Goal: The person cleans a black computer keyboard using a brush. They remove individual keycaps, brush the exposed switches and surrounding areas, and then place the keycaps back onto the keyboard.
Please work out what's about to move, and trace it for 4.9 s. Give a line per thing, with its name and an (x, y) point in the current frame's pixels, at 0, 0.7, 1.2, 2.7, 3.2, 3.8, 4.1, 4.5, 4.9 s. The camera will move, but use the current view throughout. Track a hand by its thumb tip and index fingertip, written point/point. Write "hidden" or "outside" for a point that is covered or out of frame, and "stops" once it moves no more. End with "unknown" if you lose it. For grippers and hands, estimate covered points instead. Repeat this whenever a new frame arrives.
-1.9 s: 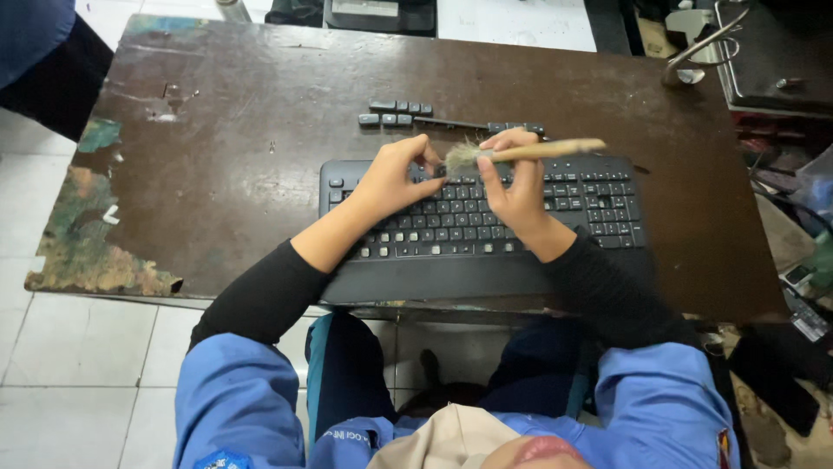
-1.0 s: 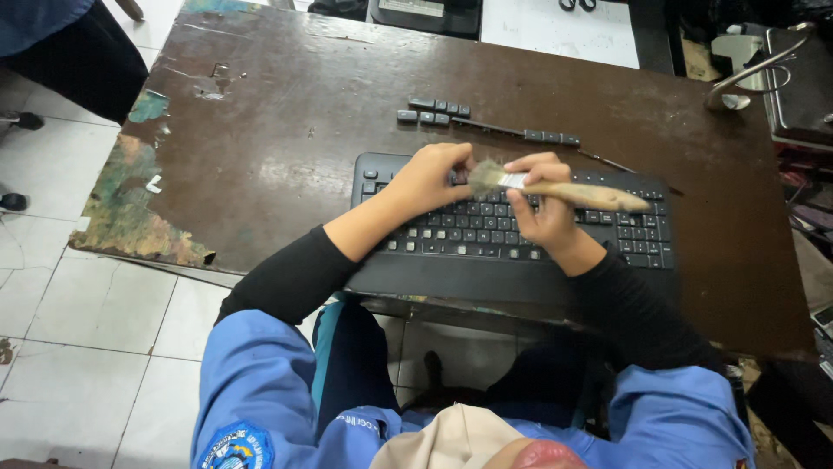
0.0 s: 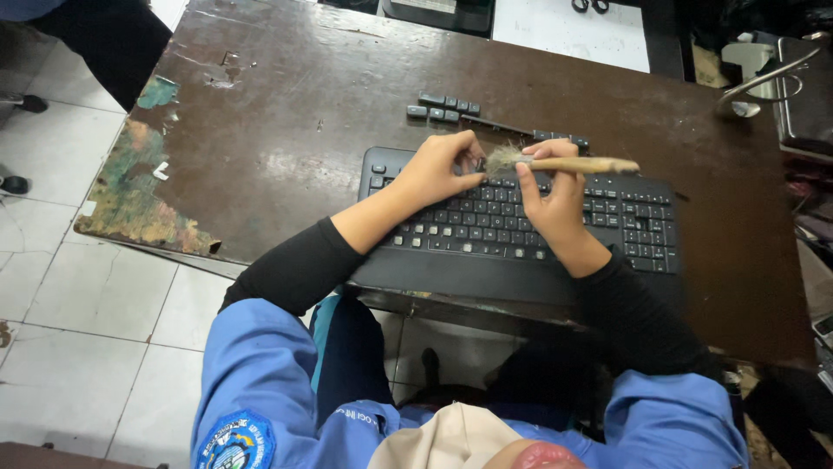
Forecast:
wooden-handled paintbrush: (562, 164) (557, 171) (556, 187) (565, 190) (565, 185) (542, 183) (548, 165) (549, 190) (554, 193)
small black keycap: (476, 164) (466, 180) (464, 178) (475, 174) (475, 176) (464, 176) (472, 168) (463, 172) (462, 173)
left hand: (480, 180)/(480, 160) (481, 197)/(493, 163) (482, 193)/(492, 169) (485, 183)/(499, 166) (485, 188)/(494, 172) (479, 193)/(491, 166) (480, 180)/(491, 157) (477, 185)/(492, 158) (484, 183)/(496, 160)
right hand: (518, 162)/(537, 161) (513, 173)/(531, 168) (509, 186)/(528, 181) (517, 187)/(537, 187) (520, 180)/(540, 181) (501, 183)/(518, 176) (514, 166)/(529, 163) (507, 185)/(523, 178) (506, 188)/(526, 173)

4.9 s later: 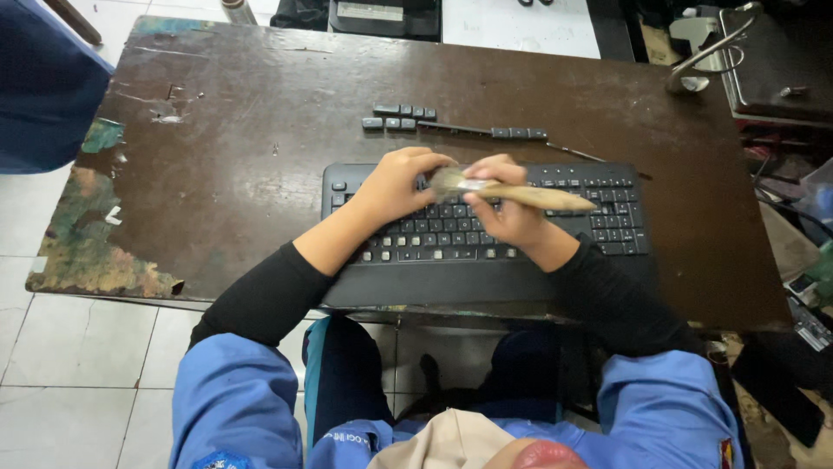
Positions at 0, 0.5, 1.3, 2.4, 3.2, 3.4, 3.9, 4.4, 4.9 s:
wooden-handled paintbrush: (512, 193) (509, 167) (507, 200) (504, 171) (509, 187) (508, 204) (511, 192) (509, 196) (501, 200)
left hand: (444, 189)/(453, 165) (443, 189)/(453, 166) (438, 185)/(449, 159) (439, 186)/(447, 167) (444, 158)/(452, 147) (442, 158)/(449, 149) (443, 157)/(451, 151) (442, 152)/(450, 145) (445, 160)/(453, 149)
right hand: (464, 193)/(481, 176) (473, 171)/(487, 161) (465, 194)/(479, 189) (465, 175)/(477, 170) (471, 179)/(479, 176) (469, 196)/(481, 192) (477, 179)/(486, 181) (467, 191)/(478, 190) (462, 193)/(474, 190)

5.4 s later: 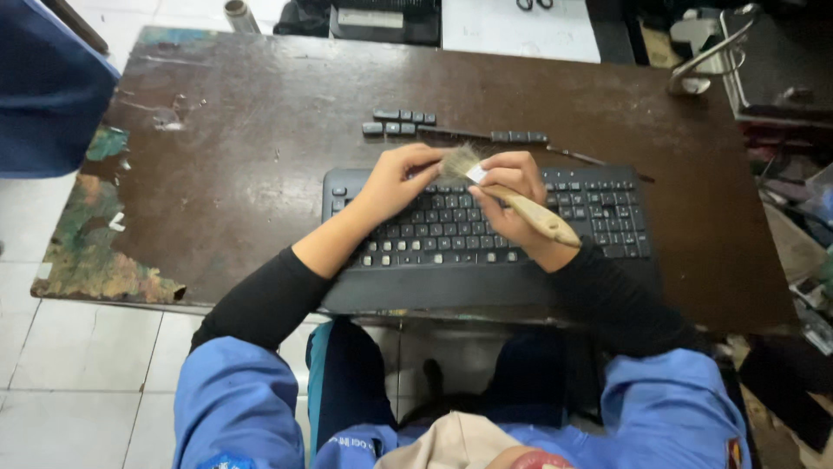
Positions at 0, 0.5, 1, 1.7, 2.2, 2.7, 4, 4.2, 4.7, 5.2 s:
wooden-handled paintbrush: (509, 199) (513, 170) (509, 190) (509, 192) (509, 189) (513, 186) (522, 167) (520, 164) (511, 176) (498, 189)
left hand: (444, 165)/(454, 148) (443, 173)/(452, 140) (448, 184)/(459, 125) (443, 175)/(435, 105) (446, 183)/(441, 108) (444, 181)/(442, 107) (438, 176)/(439, 119) (435, 172)/(435, 119) (442, 182)/(448, 137) (444, 185)/(445, 122)
right hand: (470, 181)/(482, 179) (474, 166)/(494, 160) (467, 179)/(484, 176) (472, 176)/(490, 177) (471, 176)/(491, 175) (473, 176)/(492, 173) (490, 154)/(511, 137) (488, 152)/(510, 131) (470, 174)/(503, 148) (466, 187)/(483, 173)

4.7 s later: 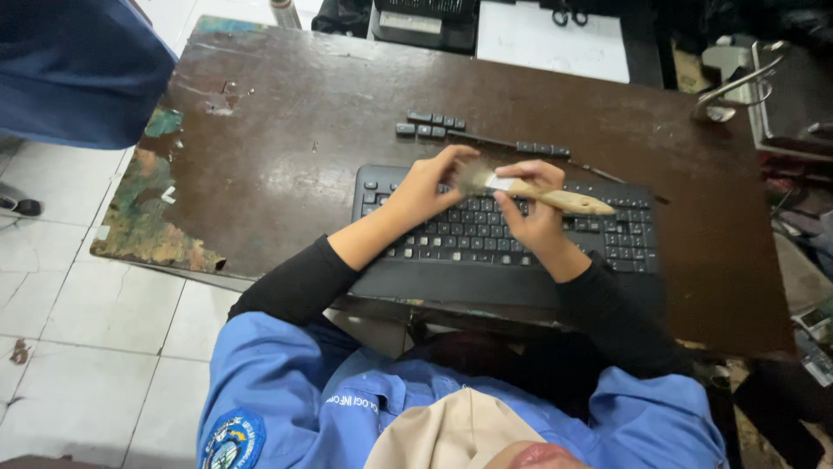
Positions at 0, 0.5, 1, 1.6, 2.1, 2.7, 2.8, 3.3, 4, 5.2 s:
wooden-handled paintbrush: (534, 193) (522, 203) (560, 174) (552, 201) (514, 235) (579, 194) (578, 202) (571, 221) stops
small black keycap: (462, 169) (462, 165) (462, 161) (463, 168) (446, 187) (462, 163) (466, 170) (477, 212) (433, 237) (436, 246)
left hand: (468, 191)/(479, 151) (470, 194)/(478, 138) (466, 169)/(469, 142) (468, 178)/(474, 156) (473, 192)/(476, 172) (458, 167)/(460, 155) (462, 175)/(461, 175) (461, 214)/(465, 213) (424, 244)/(434, 228) (434, 254)/(431, 248)
right hand: (496, 187)/(529, 166) (491, 199)/(509, 187) (522, 167)/(537, 165) (512, 189)/(528, 194) (485, 215)/(494, 218) (576, 219)/(583, 189) (577, 229)/(584, 202) (477, 216)/(478, 204) (444, 242)/(438, 239) (442, 246)/(441, 228)

